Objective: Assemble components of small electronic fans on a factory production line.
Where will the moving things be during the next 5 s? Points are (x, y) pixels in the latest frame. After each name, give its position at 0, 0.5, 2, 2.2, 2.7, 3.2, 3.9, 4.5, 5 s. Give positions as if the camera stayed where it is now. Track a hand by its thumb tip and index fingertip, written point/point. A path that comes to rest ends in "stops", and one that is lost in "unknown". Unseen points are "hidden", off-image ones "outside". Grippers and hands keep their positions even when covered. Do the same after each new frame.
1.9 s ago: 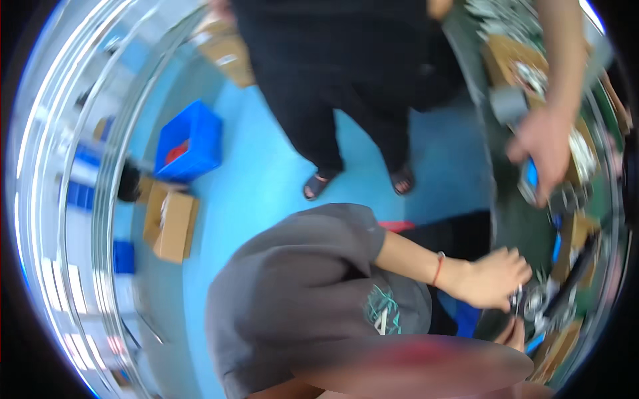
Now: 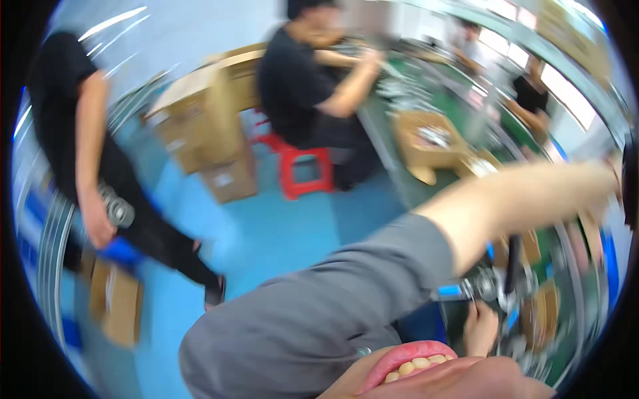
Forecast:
black electric screwdriver: (513, 261) (513, 261) (513, 261) (513, 261) (513, 261) (513, 261) (513, 261) (513, 261) (514, 277)
gray handheld fan with blue battery: (471, 288) (471, 288) (506, 315) (536, 373) outside hidden hidden hidden hidden
gray handheld fan with blue battery: hidden (524, 377) (524, 377) (524, 377) (524, 377) (524, 377) (528, 375) (478, 287) (466, 286)
right hand: (473, 308)/(472, 313) (464, 310)/(464, 311) (507, 339)/(498, 320) (502, 393)/(498, 375) unknown

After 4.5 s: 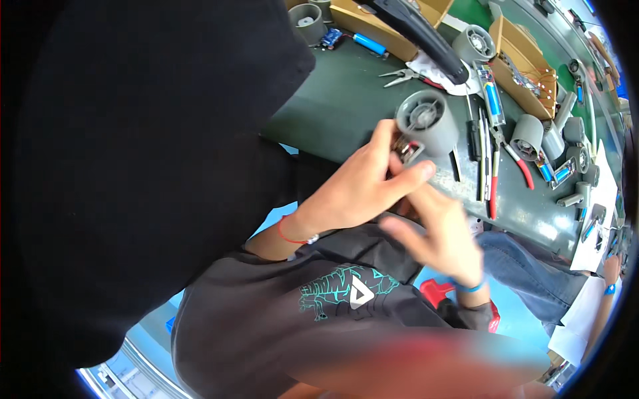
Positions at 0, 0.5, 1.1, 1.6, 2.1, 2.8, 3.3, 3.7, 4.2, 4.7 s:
black electric screwdriver: (419, 32) (456, 52) (526, 103) (512, 114) (485, 118) (501, 122) (467, 129) (508, 128) (546, 95) (512, 79)
gray handheld fan with blue battery: (414, 138) (397, 134) (425, 144) (424, 146) (427, 147) (430, 143) (432, 146) (436, 144) (408, 146) (424, 143)
left hand: (430, 173)/(409, 132) (398, 150)/(392, 116) (418, 161)/(419, 129) (413, 161)/(414, 132) (413, 165)/(416, 133) (412, 159)/(418, 127) (413, 161)/(417, 126) (415, 159)/(419, 126) (399, 162)/(404, 129) (403, 164)/(413, 121)
right hand: (396, 219)/(404, 181) (433, 26)/outside unknown

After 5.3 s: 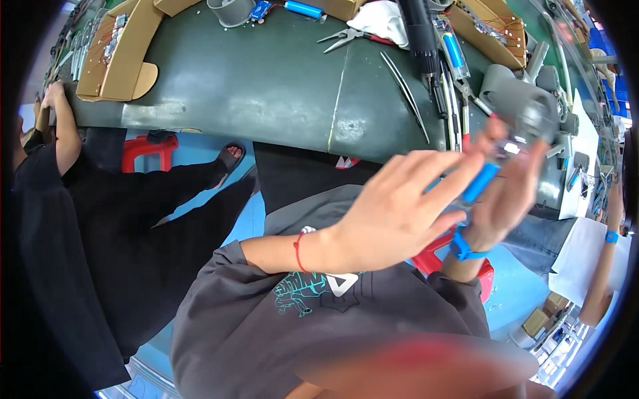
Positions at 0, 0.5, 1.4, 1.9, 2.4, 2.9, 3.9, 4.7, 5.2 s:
black electric screwdriver: (419, 35) (419, 35) (419, 35) (419, 35) (419, 35) (419, 35) (419, 35) outside (503, 35)
gray handheld fan with blue battery: (507, 145) (584, 250) (584, 282) (569, 166) (580, 166) stops
gray handheld fan with blue battery: hidden hidden (584, 135) (584, 135) (584, 135) (584, 135) (446, 118) (344, 83) (362, 101)
left hand: (448, 211)/(473, 154) (395, 112)/(407, 98) (388, 105)/(400, 93) (389, 117)/(401, 99) unknown
right hand: (541, 162)/(506, 121) (536, 326)/(547, 307) (585, 261)/(583, 244) (573, 154)/(573, 164) (545, 330)/(552, 326) (586, 150)/(594, 138) (427, 169)/(456, 132) unknown

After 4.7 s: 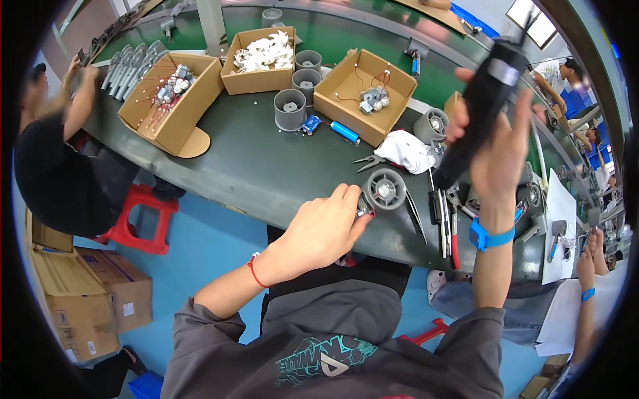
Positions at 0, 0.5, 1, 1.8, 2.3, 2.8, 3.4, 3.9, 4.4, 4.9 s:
black electric screwdriver: (481, 110) (479, 172) (454, 166) (462, 176) (451, 175) (439, 121) (396, 126) stops
gray handheld fan with blue battery: (372, 198) (385, 212) (385, 212) (385, 212) (383, 210) (365, 212) (552, 339) (553, 227) (561, 225) (561, 225)
gray handheld fan with blue battery: (534, 227) (534, 227) (534, 227) (534, 227) (534, 227) (534, 227) (534, 227) (534, 227) (538, 232) (388, 227)
left hand: (367, 221)/(352, 199) (372, 233)/(364, 214) (372, 232)/(365, 215) (372, 232)/(368, 213) (370, 230)/(365, 213) (365, 243)/(362, 221) (427, 253)/(443, 239) (407, 228)/(416, 224) (413, 237)/(422, 229) (388, 249)/(382, 233)
right hand: (529, 88)/(457, 75) (565, 186)/(494, 143) (539, 167)/(469, 163) (546, 174)/(496, 166) (535, 169)/(472, 165) (460, 110)/(432, 102) (544, 358)/(557, 306) (559, 215)/(547, 227) (537, 233)/(552, 218) (438, 180)/(445, 151)

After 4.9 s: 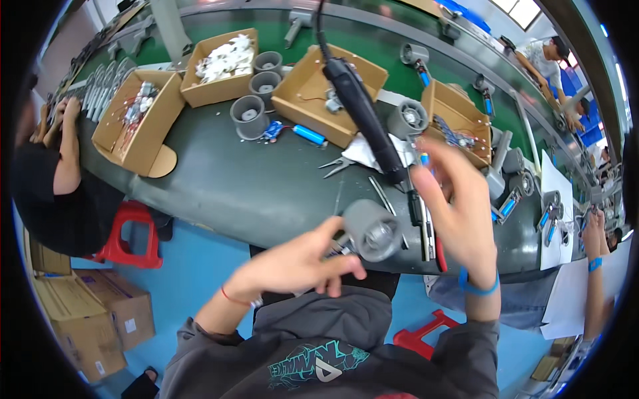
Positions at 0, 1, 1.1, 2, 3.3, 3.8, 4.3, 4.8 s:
black electric screwdriver: (364, 118) (429, 164) (425, 165) (421, 164) (442, 183) (438, 182) (424, 176) (481, 133)
gray handheld fan with blue battery: (359, 235) (363, 215) (363, 215) (365, 211) (363, 215) (364, 213) (365, 214) (360, 215)
left hand: (360, 260)/(356, 240) (356, 237)/(351, 194) (355, 237)/(350, 194) (356, 234)/(351, 189) (355, 236)/(351, 196) stops
right hand: (412, 180)/(421, 146) (537, 154)/(472, 127) (534, 161)/(473, 134) (532, 172)/(479, 146) (538, 186)/(476, 166) (537, 193)/(480, 179) (520, 195)/(467, 183) (550, 126)/(472, 106)

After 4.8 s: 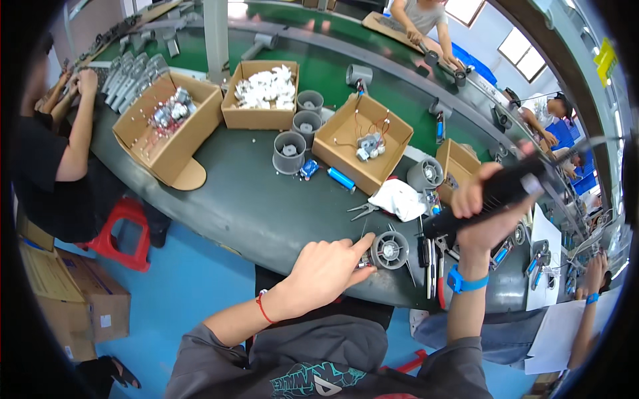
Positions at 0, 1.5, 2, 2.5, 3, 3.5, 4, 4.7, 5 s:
black electric screwdriver: (491, 197) (397, 167) stops
gray handheld fan with blue battery: (377, 254) (487, 264) (395, 268) (368, 244) (366, 253) (371, 258) (369, 256) (371, 257) (362, 262)
left hand: (370, 269)/(367, 236) (397, 270)/(407, 260) (388, 279)/(378, 229) (374, 264)/(364, 209) (351, 275)/(353, 242) (365, 274)/(363, 242) (362, 270)/(362, 241) (336, 260)/(342, 240) (351, 275)/(357, 253)
right hand: (543, 190)/(485, 173) (488, 270)/(461, 263) (409, 277)/(380, 277) (391, 267)/(388, 258) (382, 268)/(386, 232) (379, 277)/(379, 233) (382, 277)/(377, 234) (381, 275)/(375, 247) (364, 278)/(367, 267)

